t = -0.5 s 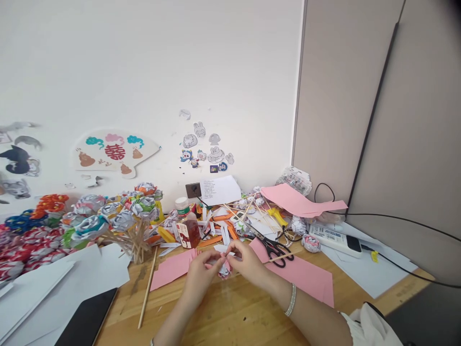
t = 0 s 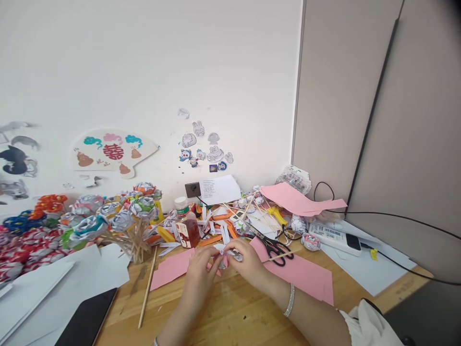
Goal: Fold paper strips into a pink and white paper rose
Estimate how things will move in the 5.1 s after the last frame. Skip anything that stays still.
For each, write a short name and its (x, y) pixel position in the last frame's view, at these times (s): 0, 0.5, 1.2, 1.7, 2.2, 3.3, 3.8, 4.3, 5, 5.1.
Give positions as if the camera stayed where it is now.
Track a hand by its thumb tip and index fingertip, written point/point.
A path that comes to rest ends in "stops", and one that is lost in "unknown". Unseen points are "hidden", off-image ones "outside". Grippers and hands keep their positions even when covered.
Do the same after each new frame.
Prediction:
pink and white paper rose: (224, 260) (229, 285) (227, 285) (226, 287) (225, 283) (223, 267) (220, 261) (204, 252) (196, 247) (199, 248)
thin wooden stick: (261, 263) (261, 261) (269, 268) (277, 282) (277, 282) (277, 282) (277, 282) (277, 282) (271, 273) (270, 272)
left hand: (222, 256)/(222, 257) (232, 267)/(225, 276) (228, 273)/(226, 277) (225, 266)/(224, 270) (225, 262)/(217, 267) (217, 252)/(215, 258) (225, 269)/(224, 250) (211, 253)/(208, 242) (204, 247)/(199, 238) (206, 249)/(202, 239)
right hand: (230, 255)/(224, 254) (227, 274)/(230, 268) (224, 275)/(230, 272) (224, 276)/(224, 276) (219, 275)/(218, 278) (221, 279)/(216, 263) (224, 270)/(215, 254) (227, 258)/(220, 246) unknown

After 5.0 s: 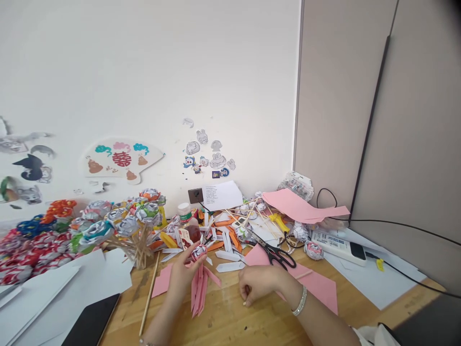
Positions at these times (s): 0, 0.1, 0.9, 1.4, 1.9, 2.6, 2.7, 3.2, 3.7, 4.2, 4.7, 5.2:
pink and white paper rose: (199, 253) (201, 254) (225, 275) (226, 278) (226, 274) (225, 267) (225, 267) (225, 266) (226, 266) (226, 266) (227, 265) (224, 253)
thin wooden stick: (273, 282) (272, 280) (255, 254) (263, 256) (264, 258) (264, 260) (264, 259) (266, 259) (267, 257) (266, 260) (268, 259) (270, 262)
left hand: (206, 253)/(202, 244) (208, 256)/(204, 245) (226, 283)/(229, 257) (227, 285)/(231, 257) (226, 280)/(225, 267) (227, 276)/(228, 256) (226, 275)/(228, 257) (226, 274)/(229, 256) (227, 273)/(228, 257) (227, 273)/(229, 257) (229, 274)/(231, 256) (224, 259)/(223, 246)

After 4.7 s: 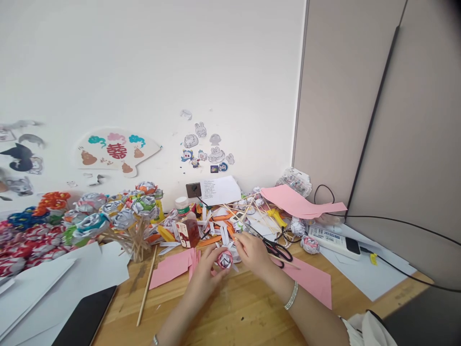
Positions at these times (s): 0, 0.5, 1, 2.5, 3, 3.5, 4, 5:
pink and white paper rose: (224, 259) (222, 247) (220, 254) (227, 263) stops
left hand: (226, 267)/(228, 250) (221, 253)/(220, 240) (224, 261)/(221, 244) (225, 269)/(228, 251) stops
right hand: (236, 243)/(231, 240) (235, 240)/(235, 246) (236, 244)/(229, 241) (228, 258)/(230, 259) (228, 255)/(227, 251) (229, 254)/(232, 256) (229, 256)/(231, 255) (230, 252)/(228, 249)

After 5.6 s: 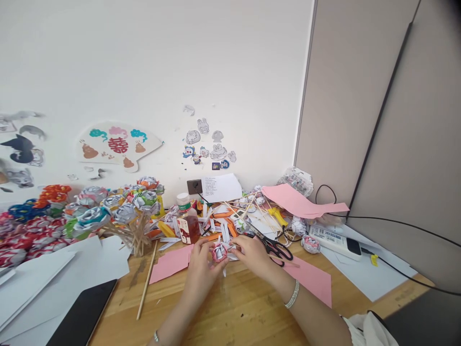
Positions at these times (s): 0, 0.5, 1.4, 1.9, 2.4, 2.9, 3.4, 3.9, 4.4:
thin wooden stick: (264, 257) (262, 247) (258, 253) (261, 255) (261, 261) (262, 257) (263, 256) (265, 252) (265, 256)
left hand: (224, 257)/(217, 247) (227, 263)/(224, 239) (222, 256)/(219, 243) (221, 259)/(218, 247) stops
right hand: (232, 248)/(228, 245) (236, 243)/(231, 244) (232, 248)/(223, 233) (229, 248)/(227, 252) stops

